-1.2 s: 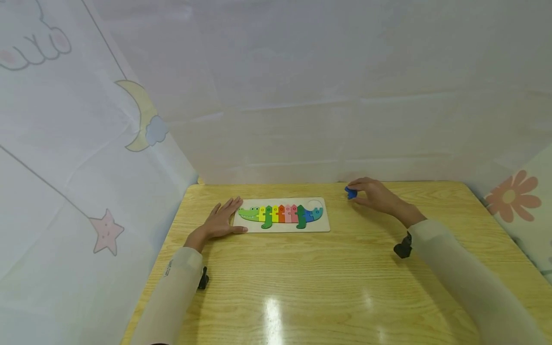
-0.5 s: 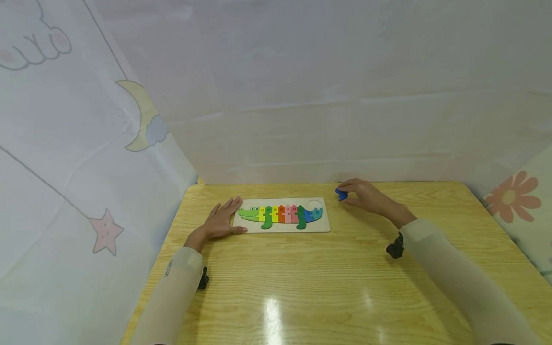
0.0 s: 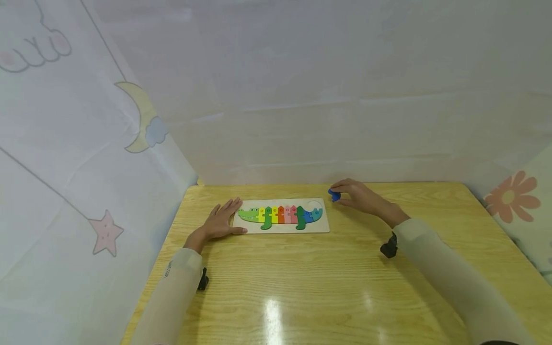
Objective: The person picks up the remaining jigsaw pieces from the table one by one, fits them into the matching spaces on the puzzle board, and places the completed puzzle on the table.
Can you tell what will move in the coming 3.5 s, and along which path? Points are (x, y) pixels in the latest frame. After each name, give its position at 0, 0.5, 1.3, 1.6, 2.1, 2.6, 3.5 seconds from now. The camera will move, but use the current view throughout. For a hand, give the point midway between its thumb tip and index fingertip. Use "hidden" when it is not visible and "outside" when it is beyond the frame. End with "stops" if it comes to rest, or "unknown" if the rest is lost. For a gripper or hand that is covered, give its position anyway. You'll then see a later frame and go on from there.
dark blue puzzle piece: (335, 195) (329, 197) (322, 200) (320, 201) (318, 202) stops
right hand: (341, 198) (335, 199) (328, 203) (326, 204) (323, 205) stops

